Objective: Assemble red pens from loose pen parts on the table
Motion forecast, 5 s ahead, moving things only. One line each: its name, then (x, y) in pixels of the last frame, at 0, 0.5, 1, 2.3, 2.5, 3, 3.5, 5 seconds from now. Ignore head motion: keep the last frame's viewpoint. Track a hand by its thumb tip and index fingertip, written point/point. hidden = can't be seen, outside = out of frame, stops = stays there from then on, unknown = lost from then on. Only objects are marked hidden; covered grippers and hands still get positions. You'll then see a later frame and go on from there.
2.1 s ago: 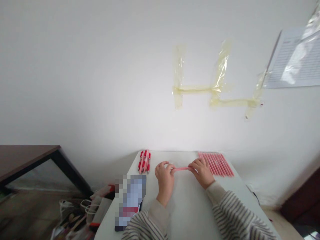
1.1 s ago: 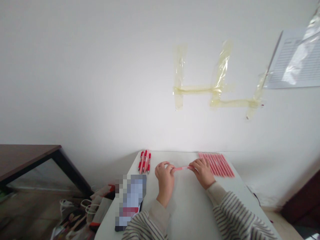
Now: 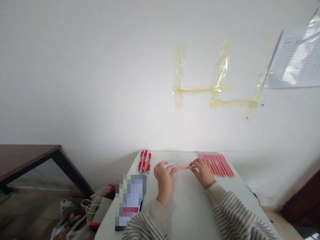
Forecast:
pink pen: (182, 168) (183, 168) (183, 169) (199, 169) (199, 170) (199, 170) (199, 169) (199, 167)
left hand: (174, 169)/(175, 169) (175, 170)/(175, 169) (174, 170)/(176, 171) (179, 175)/(178, 167) stops
right hand: (191, 167)/(190, 166) (190, 167)/(190, 167) (190, 168)/(189, 168) (201, 160)/(202, 160) (208, 155)/(205, 161) (208, 158)/(209, 164) (207, 159)/(208, 163) (204, 159)/(204, 157)

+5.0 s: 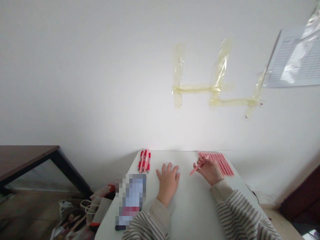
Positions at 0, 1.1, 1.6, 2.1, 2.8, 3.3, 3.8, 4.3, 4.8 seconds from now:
pink pen: (198, 166) (222, 160) (222, 161) (223, 161) hidden hidden hidden hidden hidden
left hand: (178, 174)/(178, 167) (179, 175)/(178, 167) (179, 175)/(178, 167) (179, 175)/(178, 167) (175, 173)/(173, 167) (172, 171)/(171, 167) unknown
right hand: (204, 158)/(203, 156) (221, 155)/(222, 157) (221, 157)/(222, 158) (220, 156)/(221, 156) (194, 164)/(190, 157) (186, 174)/(180, 168) stops

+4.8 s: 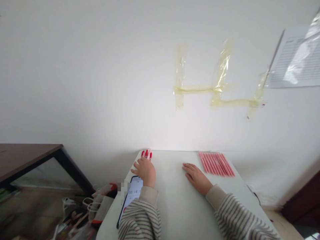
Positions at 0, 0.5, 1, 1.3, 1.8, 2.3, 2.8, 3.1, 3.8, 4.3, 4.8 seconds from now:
pink pen barrel: (149, 155) (166, 156) (182, 165) (185, 168) stops
left hand: (147, 160)/(144, 159) (162, 160)/(162, 159) (174, 167)/(176, 167) (177, 169)/(178, 169) (176, 170)/(177, 166) (176, 171)/(177, 165) (176, 170)/(177, 168) (176, 169)/(177, 168) (176, 169)/(177, 167) (175, 169)/(176, 170) (176, 168)/(176, 171)
right hand: (187, 174)/(181, 168) (187, 173)/(182, 167) (193, 166)/(191, 160) (192, 167)/(189, 163) (193, 166)/(191, 166) stops

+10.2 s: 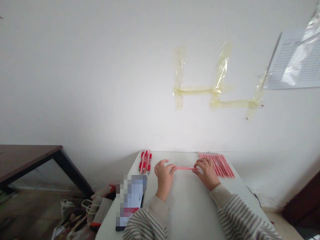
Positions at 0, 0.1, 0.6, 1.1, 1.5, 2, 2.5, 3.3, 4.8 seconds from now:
pink pen barrel: (185, 169) (185, 169) (185, 168) (185, 169) (185, 169) (185, 169) (185, 169) (185, 167) (199, 163)
left hand: (175, 168)/(175, 167) (175, 168)/(175, 167) (175, 168)/(175, 167) (175, 168)/(175, 167) (175, 167)/(175, 167) (175, 168)/(175, 167) (175, 168)/(175, 167) (174, 167)/(174, 165) (168, 167)/(169, 167)
right hand: (193, 170)/(194, 168) (193, 170)/(194, 167) (194, 169)/(194, 169) (193, 169)/(192, 168) (193, 169)/(193, 170) (193, 170)/(193, 168) (194, 168)/(194, 171) (195, 167)/(195, 166) (201, 163)/(201, 163)

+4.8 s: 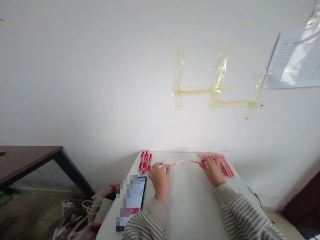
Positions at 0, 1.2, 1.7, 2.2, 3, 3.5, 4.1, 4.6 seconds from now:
pink pen barrel: (199, 163) (198, 163) (198, 164) (199, 164) (191, 171) (190, 173) (190, 174) (191, 169)
left hand: (168, 167)/(169, 167) (170, 170)/(169, 171) (168, 170)/(167, 171) (168, 170)/(167, 171) (181, 176)/(181, 174) (182, 178)/(182, 177) (182, 178)/(183, 177) (177, 175)/(178, 175)
right hand: (201, 163)/(202, 163) (200, 165)/(201, 164) (200, 165)/(201, 164) (199, 165)/(201, 165) (194, 170)/(194, 170) (192, 173)/(192, 172) (192, 172)/(193, 171) (195, 167)/(195, 167)

